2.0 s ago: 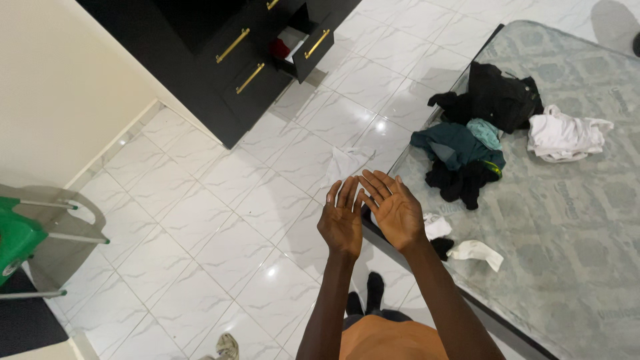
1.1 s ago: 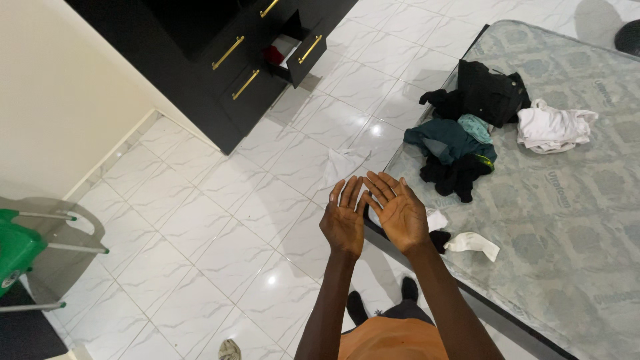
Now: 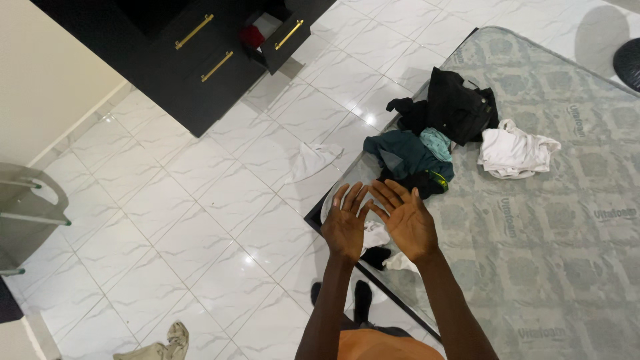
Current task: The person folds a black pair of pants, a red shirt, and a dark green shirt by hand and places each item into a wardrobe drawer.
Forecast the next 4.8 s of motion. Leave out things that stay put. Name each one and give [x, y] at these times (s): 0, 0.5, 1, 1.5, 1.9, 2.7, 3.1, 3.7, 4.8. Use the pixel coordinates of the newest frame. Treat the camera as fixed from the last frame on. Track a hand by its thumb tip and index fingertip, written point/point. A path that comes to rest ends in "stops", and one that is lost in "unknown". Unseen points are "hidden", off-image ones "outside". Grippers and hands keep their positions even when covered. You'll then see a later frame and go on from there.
dark green shirt: [402, 153] [402, 153] [402, 153] [402, 153] [407, 152] [408, 149] [416, 138] [437, 143] [430, 143]
left hand: [334, 200]/[347, 184] [352, 199]/[360, 188] [365, 171]/[372, 166] [364, 150]/[371, 147] [367, 146]/[373, 143] [378, 148]/[377, 143] [386, 153]/[384, 145] [413, 217]/[401, 173] [318, 134]/[326, 140]
right hand: [419, 188]/[386, 180] [417, 201]/[398, 196] [414, 175]/[402, 172] [409, 162]/[402, 162] [396, 169]/[401, 161] [435, 148]/[432, 147] [455, 117]/[455, 118] [499, 79]/[499, 82] [545, 97]/[593, 54]

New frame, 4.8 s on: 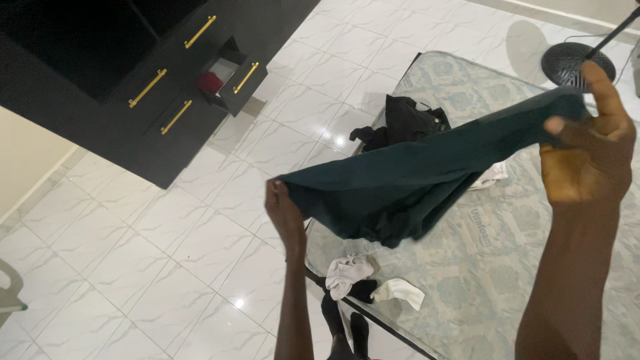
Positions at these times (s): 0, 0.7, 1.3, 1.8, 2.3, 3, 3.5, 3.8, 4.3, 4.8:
dark green shirt: [410, 183] [366, 182] [385, 179] [387, 184] [386, 183] [388, 165] [380, 175] [381, 178] [377, 177] [371, 176]
left hand: [279, 181]/[289, 187] [217, 154]/[227, 168] [200, 140]/[205, 148] [300, 174]/[303, 180] [291, 163]/[289, 153] [300, 166]/[272, 124] [281, 155]/[271, 128] [255, 150]/[246, 134] [241, 144]/[235, 139] [228, 153]/[212, 134]
right hand: [540, 121]/[583, 68] [524, 163]/[536, 151] [570, 115]/[571, 108] [492, 150]/[487, 145] [489, 158]/[491, 128] [511, 128]/[504, 114] [521, 134]/[509, 126] [503, 164]/[509, 136] [507, 152]/[516, 140] [523, 131]/[534, 128]

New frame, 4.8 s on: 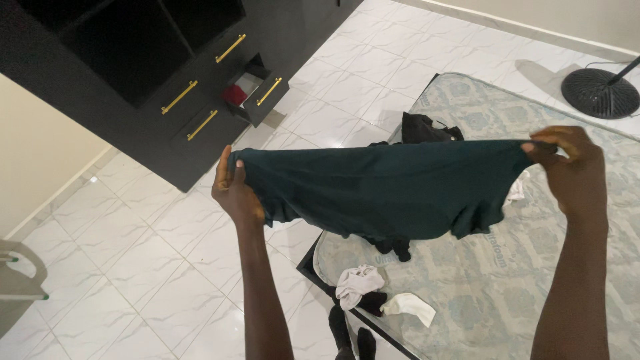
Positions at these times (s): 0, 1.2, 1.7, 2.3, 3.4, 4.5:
dark green shirt: [378, 188] [411, 248] [416, 249] [397, 221] [398, 184] [394, 178]
left hand: [244, 164]/[230, 147] [167, 222]/[193, 201] [321, 131]/[362, 133] [369, 106]/[371, 89] [365, 198]/[358, 187] [318, 154]/[314, 143]
right hand: [524, 147]/[535, 145] outside/[604, 209] [554, 141]/[498, 150] [413, 106]/[395, 128] [462, 77]/[440, 117] [485, 78]/[479, 127]

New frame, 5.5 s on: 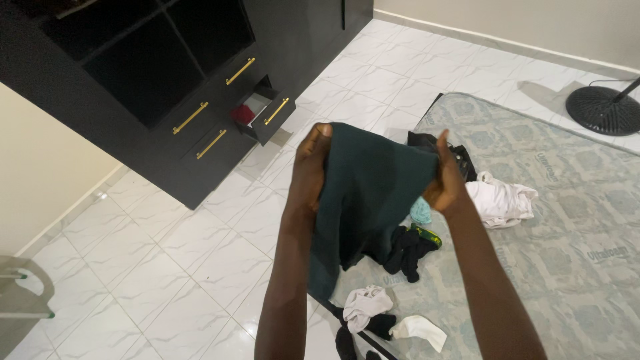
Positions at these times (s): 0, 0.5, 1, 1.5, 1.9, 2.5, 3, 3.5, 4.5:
dark green shirt: [368, 195] [348, 195] [368, 187] [401, 189] [404, 192] [378, 189] [360, 193] [366, 203] [352, 224]
left hand: [327, 128]/[343, 139] [296, 124]/[317, 132] [280, 143]/[300, 137] [351, 188]/[373, 189] [360, 188]/[368, 183] [311, 164]/[311, 170] [296, 172]/[293, 163] [326, 203]/[287, 171] [302, 222]/[290, 207]
right hand: [447, 139]/[425, 156] [373, 214]/[377, 185] [402, 163]/[399, 149] [420, 145]/[418, 135] [431, 146]/[429, 136] [426, 182]/[425, 156] [416, 193]/[415, 152] [429, 165]/[430, 159] [394, 194]/[392, 177]

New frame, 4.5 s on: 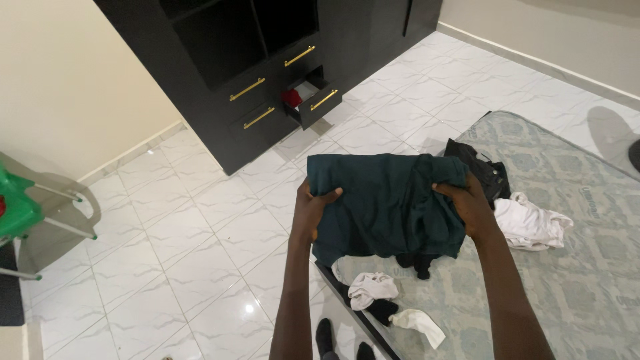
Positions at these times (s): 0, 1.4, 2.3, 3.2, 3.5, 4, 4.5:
dark green shirt: [388, 205] [306, 193] [307, 120] [307, 85] [288, 77] [265, 60] [267, 44]
left hand: [341, 191]/[333, 175] [260, 178]/[258, 164] [295, 112]/[290, 98] [280, 70]/[272, 65] [250, 65]/[275, 79] [240, 62]/[253, 61] [244, 45]/[248, 42]
right hand: [436, 185]/[437, 170] [353, 181]/[360, 169] [314, 110]/[323, 106] [328, 72]/[330, 69] [313, 59]/[311, 58] [289, 51]/[292, 49] [310, 32]/[292, 38]

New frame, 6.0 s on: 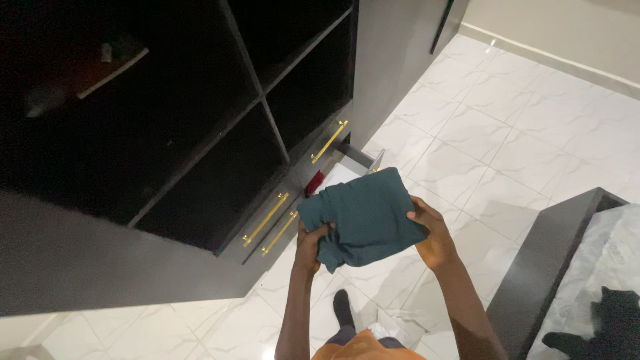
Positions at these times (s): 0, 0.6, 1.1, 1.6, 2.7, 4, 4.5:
dark green shirt: [362, 218] [348, 204] [368, 201] [374, 181] [345, 181] [335, 172] [336, 152]
left hand: [327, 230]/[318, 206] [322, 218]/[319, 203] [342, 217]/[335, 203] [352, 205]/[342, 199] [333, 197]/[322, 196] [319, 177]/[311, 183] [338, 165]/[338, 162]
right hand: [410, 213]/[398, 197] [386, 201]/[378, 184] [402, 192]/[394, 182] [403, 162]/[393, 157] [365, 166]/[360, 162] [345, 160]/[341, 159] [360, 145]/[352, 151]

